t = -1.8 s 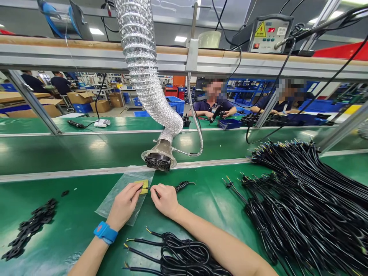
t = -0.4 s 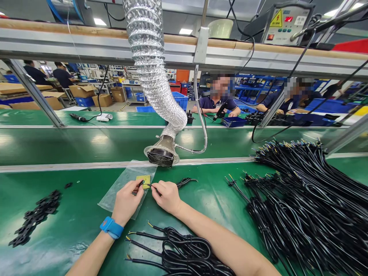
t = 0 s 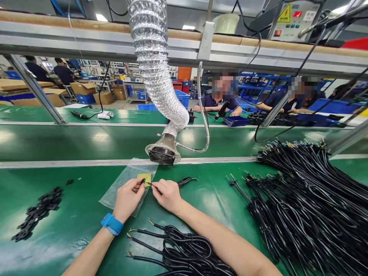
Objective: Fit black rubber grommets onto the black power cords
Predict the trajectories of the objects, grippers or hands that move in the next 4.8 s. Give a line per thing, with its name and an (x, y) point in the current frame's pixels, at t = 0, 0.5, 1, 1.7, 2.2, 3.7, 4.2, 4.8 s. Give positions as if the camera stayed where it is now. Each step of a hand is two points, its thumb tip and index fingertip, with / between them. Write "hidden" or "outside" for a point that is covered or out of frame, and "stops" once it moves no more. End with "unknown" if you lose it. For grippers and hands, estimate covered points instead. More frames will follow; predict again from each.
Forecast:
black rubber grommet: (143, 181) (142, 182) (142, 182) (142, 181) (143, 181) (150, 188) (150, 185) (152, 187)
left hand: (143, 183)/(145, 180) (142, 185)/(146, 180) (142, 184)/(147, 180) (142, 184)/(146, 180) (142, 184)/(146, 179) (150, 189)/(153, 187) (150, 186)/(150, 184) (151, 189)/(153, 187)
right hand: (153, 185)/(152, 187) (154, 184)/(152, 187) (154, 184)/(153, 188) (152, 186)/(153, 188) (152, 186)/(152, 189) (152, 187)/(155, 195) (150, 185)/(151, 187) (153, 186)/(152, 191)

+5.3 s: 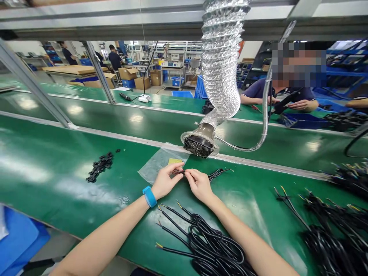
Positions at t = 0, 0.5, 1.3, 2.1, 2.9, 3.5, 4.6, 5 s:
bundled black power cord: (213, 176) (214, 176) (209, 172) (233, 188) (244, 192) stops
bundled black power cord: hidden hidden hidden hidden (204, 230) (222, 225) (222, 194) (215, 192)
black rubber grommet: (183, 172) (183, 172) (180, 168) (209, 168) (208, 170) stops
left hand: (183, 175)/(185, 163) (183, 175)/(185, 163) (180, 170)/(183, 161) (177, 169)/(181, 169) (177, 170)/(181, 170) (176, 170)/(180, 169) (123, 151)/(125, 151) (124, 152)/(125, 149)
right hand: (187, 172)/(184, 176) (186, 173)/(187, 182) (187, 186)/(190, 174) (217, 192)/(221, 179) (199, 236)/(194, 213) (215, 215)/(209, 203) (192, 167)/(194, 169) (180, 169)/(178, 169)

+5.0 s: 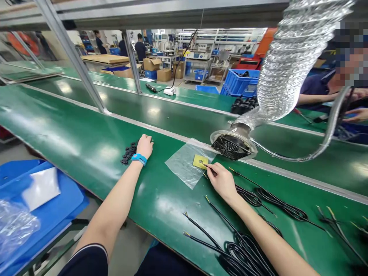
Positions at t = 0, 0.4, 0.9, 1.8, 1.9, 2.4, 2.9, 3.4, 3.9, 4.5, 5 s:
bundled black power cord: (248, 197) (246, 196) (262, 199) (260, 198) (259, 198) (258, 197) (257, 198) (254, 197) (256, 196) (255, 196) (338, 234)
black rubber grommet: hidden (153, 142) (213, 159) (215, 163) (216, 164) (213, 165) (216, 171) (217, 174) (219, 175) (221, 173) (274, 175)
left hand: (152, 141)/(153, 139) (156, 141)/(156, 140) (218, 160)/(212, 153) (218, 163)/(218, 161) (218, 164)/(218, 161) (215, 166)/(214, 162) (216, 172)/(216, 168) (219, 176)/(221, 176) (220, 177)/(219, 175) (222, 177)/(218, 160) (219, 189)/(218, 189)
right hand: (209, 167)/(205, 166) (210, 171)/(206, 171) (224, 169)/(217, 167) (225, 172)/(217, 174) (224, 172)/(216, 174) (221, 173)/(214, 174) (220, 173)/(213, 175) (218, 174)/(213, 182) (220, 176)/(214, 180) (227, 172)/(221, 179) (279, 178)/(271, 178)

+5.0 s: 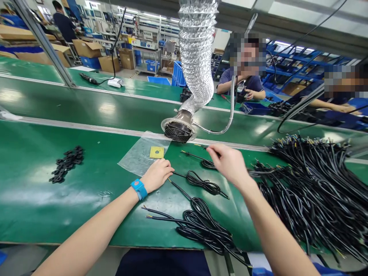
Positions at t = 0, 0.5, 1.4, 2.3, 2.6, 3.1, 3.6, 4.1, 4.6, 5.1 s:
bundled black power cord: (240, 175) (212, 171) (219, 179) stops
bundled black power cord: (202, 184) (202, 184) (191, 178) (220, 191) (223, 184) (220, 184) (229, 183) (222, 182) (217, 185) (212, 181)
black rubber grommet: (206, 148) (189, 156) hidden hidden hidden hidden hidden hidden hidden hidden
black rubber grommet: hidden hidden hidden (172, 154) (173, 156) (173, 157) (172, 160) (176, 165) stops
left hand: (173, 172)/(174, 172) (174, 172)/(173, 173) (81, 145)/(79, 149) (173, 151)/(176, 153) (173, 152)/(177, 155) (176, 154)/(177, 157) (174, 159)/(176, 158) (178, 165)/(176, 164) (175, 165)/(178, 164) (175, 168)/(179, 167)
right hand: (208, 149)/(205, 151) (187, 161)/(189, 158) (166, 157)/(165, 160) (184, 159)/(181, 163) (182, 160)/(179, 164) (181, 162)/(179, 167) (182, 162)/(180, 169) (181, 166)/(178, 169) (178, 165)/(175, 169) (179, 168)/(176, 173)

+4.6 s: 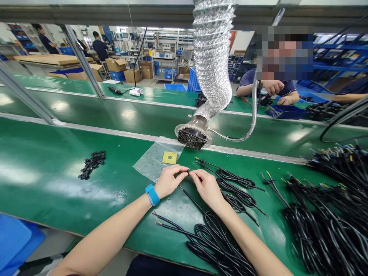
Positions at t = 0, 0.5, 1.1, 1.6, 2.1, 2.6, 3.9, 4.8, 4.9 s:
bundled black power cord: (232, 202) (228, 198) (232, 197) (236, 200) (233, 194) (228, 182) hidden hidden hidden
bundled black power cord: (215, 227) (215, 227) (215, 227) (215, 227) (215, 227) (215, 227) (227, 204) (218, 182) (220, 183)
black rubber grommet: (189, 172) (189, 175) (189, 174) (189, 178) (198, 180) (194, 173) hidden hidden hidden
black rubber grommet: hidden hidden hidden hidden hidden hidden hidden (146, 150) (162, 156)
left hand: (187, 172)/(190, 172) (187, 175)/(191, 175) (188, 175)/(188, 174) (189, 177)/(191, 178) (188, 178)/(191, 175) (184, 173)/(188, 173) (106, 149)/(106, 152) (146, 147)/(147, 148) (162, 153)/(164, 153)
right hand: (190, 172)/(187, 177) (191, 176)/(188, 181) (190, 175)/(187, 180) (209, 190)/(205, 189) (219, 188)/(224, 175) (221, 181)/(221, 170) (198, 166)/(198, 166) (182, 162)/(179, 163) (185, 165)/(182, 166)

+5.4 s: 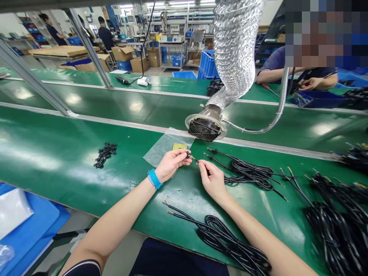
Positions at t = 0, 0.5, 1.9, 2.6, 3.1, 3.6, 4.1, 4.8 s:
bundled black power cord: (234, 180) (235, 180) (235, 182) (235, 178) (234, 179) (261, 186) (255, 175) (238, 168)
black rubber grommet: (188, 155) (187, 157) (192, 166) (194, 165) (194, 167) (251, 144) hidden hidden
left hand: (188, 153)/(190, 152) (189, 156)/(189, 153) (192, 167)/(192, 164) (194, 167)/(196, 165) (195, 169)/(196, 169) (186, 157)/(186, 152) (186, 159)/(187, 160) (189, 162)/(186, 160)
right hand: (200, 164)/(195, 164) (199, 164)/(195, 164) (198, 167)/(195, 170) (196, 167)/(192, 169) (197, 169)/(192, 173) (258, 149)/(251, 148) (222, 156)/(221, 158) (226, 178)/(230, 158)

